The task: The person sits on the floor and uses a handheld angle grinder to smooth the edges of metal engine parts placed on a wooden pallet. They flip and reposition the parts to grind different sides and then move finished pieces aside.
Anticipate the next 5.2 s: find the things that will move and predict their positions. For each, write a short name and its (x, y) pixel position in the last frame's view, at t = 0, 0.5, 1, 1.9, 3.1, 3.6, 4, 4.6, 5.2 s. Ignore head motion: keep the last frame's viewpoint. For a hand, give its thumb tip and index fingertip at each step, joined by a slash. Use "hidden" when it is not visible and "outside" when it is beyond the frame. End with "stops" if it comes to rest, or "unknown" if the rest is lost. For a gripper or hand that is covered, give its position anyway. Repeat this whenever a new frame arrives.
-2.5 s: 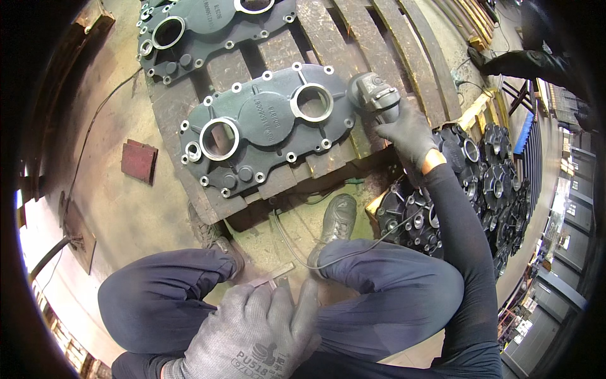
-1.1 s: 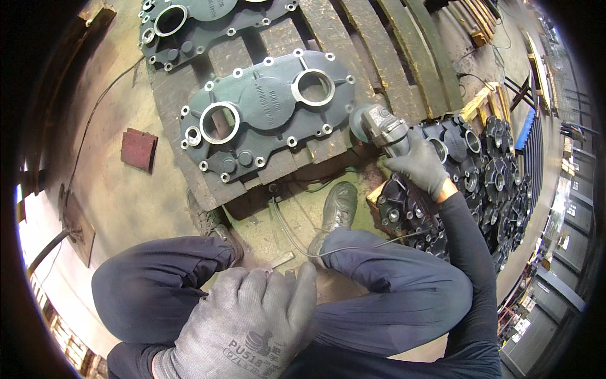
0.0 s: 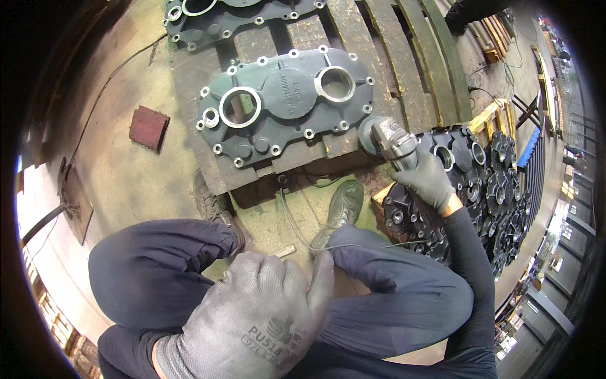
angle grinder: (403, 157) (383, 162) (380, 158) (355, 170) (328, 181) (324, 178) (334, 191) (280, 215) (267, 206)
left hand: (306, 309)/(317, 265) (312, 303)/(311, 262) (307, 307)/(309, 263) (298, 313)/(313, 274) (293, 329)/(314, 287) (284, 328)/(304, 285) (280, 324)/(299, 283) (280, 360)/(298, 330) (269, 362)/(286, 333)
right hand: (396, 175)/(408, 155) (379, 183)/(393, 161) (372, 178)/(389, 156) (355, 191)/(365, 161) (332, 200)/(336, 171) (330, 198)/(335, 170) (337, 211)/(339, 179) (270, 234)/(290, 208) (254, 225)/(275, 202)

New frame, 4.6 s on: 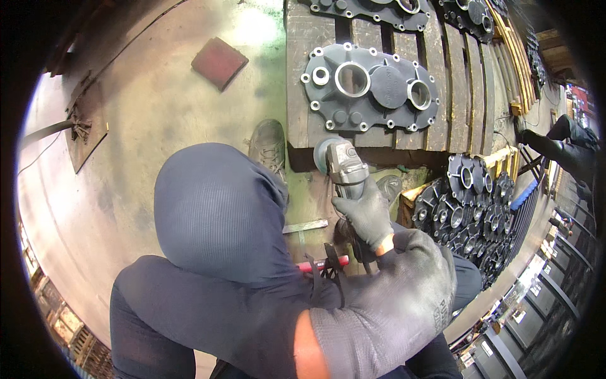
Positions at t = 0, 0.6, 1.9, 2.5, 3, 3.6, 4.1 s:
angle grinder: (349, 185) (339, 174) (326, 150) (321, 153) (350, 151) (514, 212) (510, 210)
gray metal gearbox cover with two bores: (377, 88) (377, 88) (377, 88) (377, 88) (377, 88) (385, 90) (352, 79)
left hand: (397, 298)/(419, 265) (394, 299)/(415, 266) (389, 280)/(407, 241) (396, 277)/(413, 235) (385, 266)/(399, 215) (410, 145)/(393, 127) (407, 107)/(403, 104)
right hand: (338, 200)/(356, 182) (324, 187)/(345, 173) (308, 163)/(331, 148) (307, 166)/(330, 149) (338, 169)/(349, 150) (544, 194)/(525, 176) (532, 198)/(514, 184)

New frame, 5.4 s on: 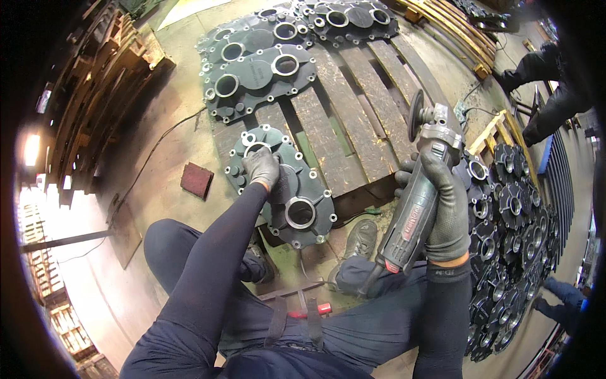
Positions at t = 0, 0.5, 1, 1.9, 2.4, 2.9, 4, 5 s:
angle grinder: (422, 189) (421, 187) (405, 193) (391, 182) (371, 176) (398, 196) (381, 158) (386, 166)
gray metal gearbox cover with two bores: (281, 186) (302, 173) (294, 159) (275, 144) (275, 147) (296, 157) (284, 155) (284, 155)
left hand: (277, 153)/(267, 156) (318, 156)/(318, 152) (314, 198)/(310, 165) (308, 136)/(312, 123) (310, 152)/(318, 138) (290, 153)/(295, 135) (293, 206)/(288, 198) (303, 212)/(302, 202)
right hand: (429, 157)/(414, 160) (434, 154)/(414, 168) (405, 161)/(395, 164) (387, 152)/(384, 161) (373, 161)/(377, 164) (389, 175)/(389, 175) (367, 162)/(387, 158) (373, 169)/(391, 163)

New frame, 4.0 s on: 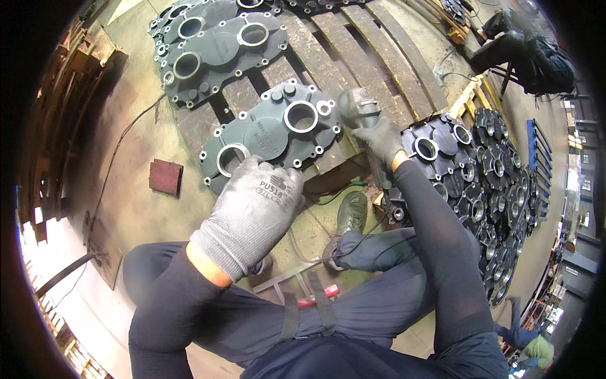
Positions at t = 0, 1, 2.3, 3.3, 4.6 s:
angle grinder: (367, 128) (374, 136) (381, 169) (357, 189) (343, 196)
left hand: (292, 197)/(284, 188) (303, 201)/(299, 189) (295, 194)/(290, 174) (255, 147)/(248, 118) (255, 152)/(246, 126)
right hand: (354, 134)/(372, 127) (362, 141)/(378, 133) (366, 171)/(384, 163) (342, 196)/(362, 183) (333, 208)/(349, 191)

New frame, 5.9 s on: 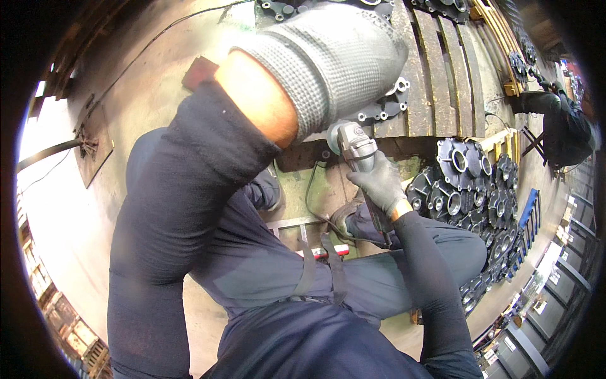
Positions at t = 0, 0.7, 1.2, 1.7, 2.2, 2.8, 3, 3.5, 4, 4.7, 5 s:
angle grinder: (363, 166) (360, 163) (347, 169) (338, 160) (339, 164) (311, 159) (309, 156) (337, 205) (342, 201) (312, 150) (314, 177)
left hand: (388, 70)/(380, 53) (369, 80)/(380, 70) (358, 66)/(356, 62) (337, 60)/(337, 52) (335, 52)/(335, 45) (305, 45)/(306, 39) (299, 42)/(301, 36) (294, 40)/(297, 33) (294, 31)/(297, 24) (288, 20)/(292, 14) (280, 14)/(285, 8)
right hand: (352, 175)/(370, 160) (348, 170)/(368, 157) (337, 181)/(355, 162) (327, 173)/(345, 155) (327, 177)/(346, 159) (301, 173)/(318, 151) (298, 171)/(317, 149) (299, 170)/(318, 150) (302, 172)/(319, 151) (300, 165)/(319, 144) (280, 148)/(302, 130)

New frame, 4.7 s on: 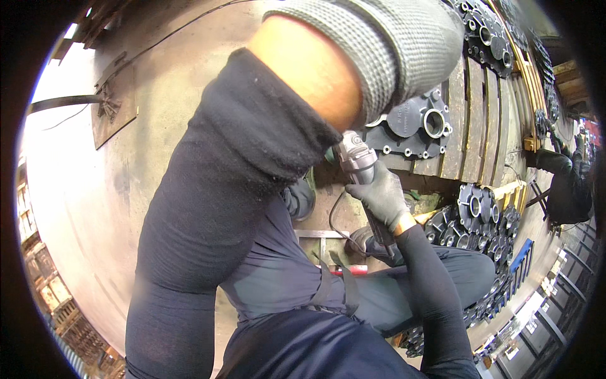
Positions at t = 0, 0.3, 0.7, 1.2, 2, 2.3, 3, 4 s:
angle grinder: (362, 173) (359, 200) (356, 203) (358, 203) (356, 209) (351, 201) (346, 157) (469, 209)
gray metal gearbox cover with two bores: (402, 125) (402, 125) (402, 125) (402, 125) (402, 125) (402, 125) (402, 125) (390, 115)
left hand: (425, 72)/(425, 63) (419, 62)/(419, 54) (413, 52)/(413, 46) (408, 50)/(410, 43) (409, 51)/(410, 44) (408, 52)/(410, 45) (390, 48)/(386, 41) (323, 102)/(314, 105)
right hand: (349, 186)/(367, 169) (334, 165)/(355, 151) (327, 158)/(347, 143) (330, 158)/(349, 142) (326, 168)/(347, 149) (322, 157)/(344, 142) (332, 165)/(350, 152) (486, 195)/(475, 186)

